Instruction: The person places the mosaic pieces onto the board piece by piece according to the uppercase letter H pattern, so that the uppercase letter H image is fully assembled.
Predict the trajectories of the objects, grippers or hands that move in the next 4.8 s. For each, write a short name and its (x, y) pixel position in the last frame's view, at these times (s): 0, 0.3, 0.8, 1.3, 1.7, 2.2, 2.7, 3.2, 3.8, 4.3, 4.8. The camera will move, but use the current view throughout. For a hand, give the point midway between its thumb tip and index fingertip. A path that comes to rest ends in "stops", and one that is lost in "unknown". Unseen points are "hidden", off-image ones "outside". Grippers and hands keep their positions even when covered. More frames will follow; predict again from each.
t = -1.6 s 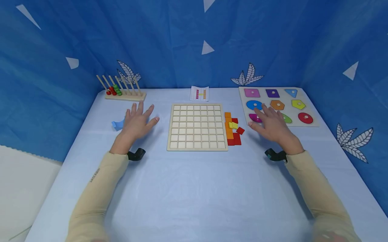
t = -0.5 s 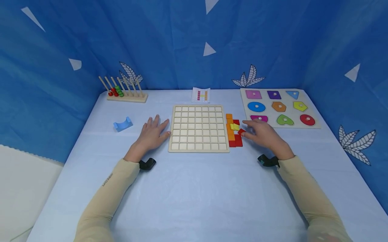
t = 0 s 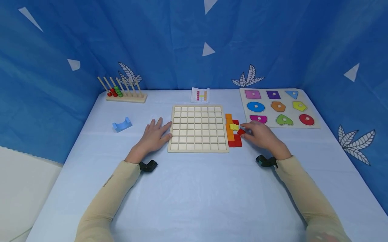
red square tile: (241, 132) (241, 132) (242, 133) (242, 132) (242, 132) (237, 125) (211, 117) (195, 113) (191, 114) stops
right hand: (242, 132) (242, 133) (242, 134) (243, 133) (243, 134) (238, 127) (210, 118) (194, 114) (190, 115) stops

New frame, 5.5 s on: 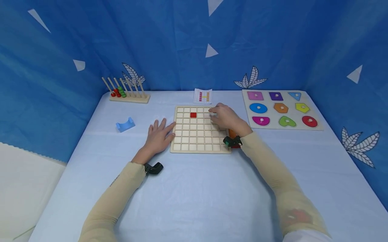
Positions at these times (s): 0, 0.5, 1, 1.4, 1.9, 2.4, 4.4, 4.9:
right hand: (209, 115) (234, 125) (241, 133) (242, 134) (242, 137) stops

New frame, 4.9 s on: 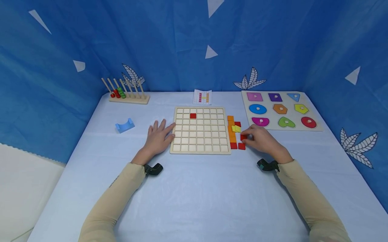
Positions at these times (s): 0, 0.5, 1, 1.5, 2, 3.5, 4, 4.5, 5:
red square tile: (244, 137) (243, 137) (239, 135) (220, 130) (204, 125) (193, 121) stops
right hand: (242, 139) (242, 139) (238, 137) (218, 132) (201, 126) (190, 122) stops

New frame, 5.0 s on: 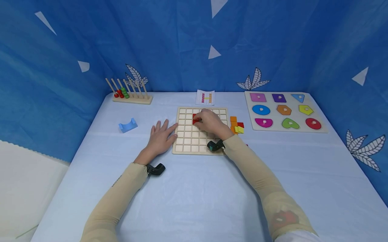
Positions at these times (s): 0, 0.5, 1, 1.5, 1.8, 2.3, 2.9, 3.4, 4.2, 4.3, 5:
right hand: (194, 122) (203, 122) (228, 123) (241, 130) (245, 139) (245, 148) (244, 149) (244, 149) (244, 148) (244, 149) (240, 144)

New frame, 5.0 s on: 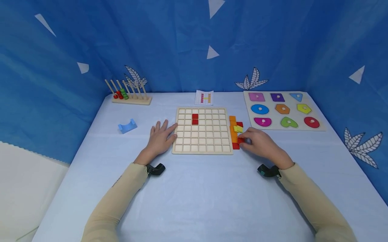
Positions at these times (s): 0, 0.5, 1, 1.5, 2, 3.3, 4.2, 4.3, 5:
red square tile: (241, 141) (223, 133) (204, 129) (196, 128) stops
right hand: (240, 143) (221, 135) (202, 130) (194, 128) (193, 128) (194, 128) (205, 127) (209, 128) (231, 140)

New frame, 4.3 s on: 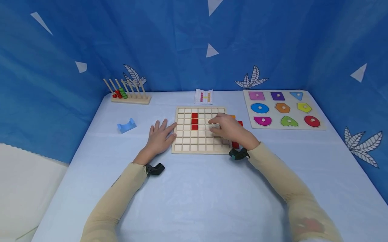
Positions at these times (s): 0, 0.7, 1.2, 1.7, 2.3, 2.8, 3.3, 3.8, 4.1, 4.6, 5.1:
red square tile: (235, 145) (235, 145) (235, 145) (236, 146) (236, 147) (236, 147) (236, 148) (238, 146) (234, 140) (212, 134) (199, 131)
right hand: (209, 128) (231, 140) (236, 147) (235, 149) (235, 150) (235, 150) (235, 150) (236, 149) (232, 143) (210, 136) (196, 133)

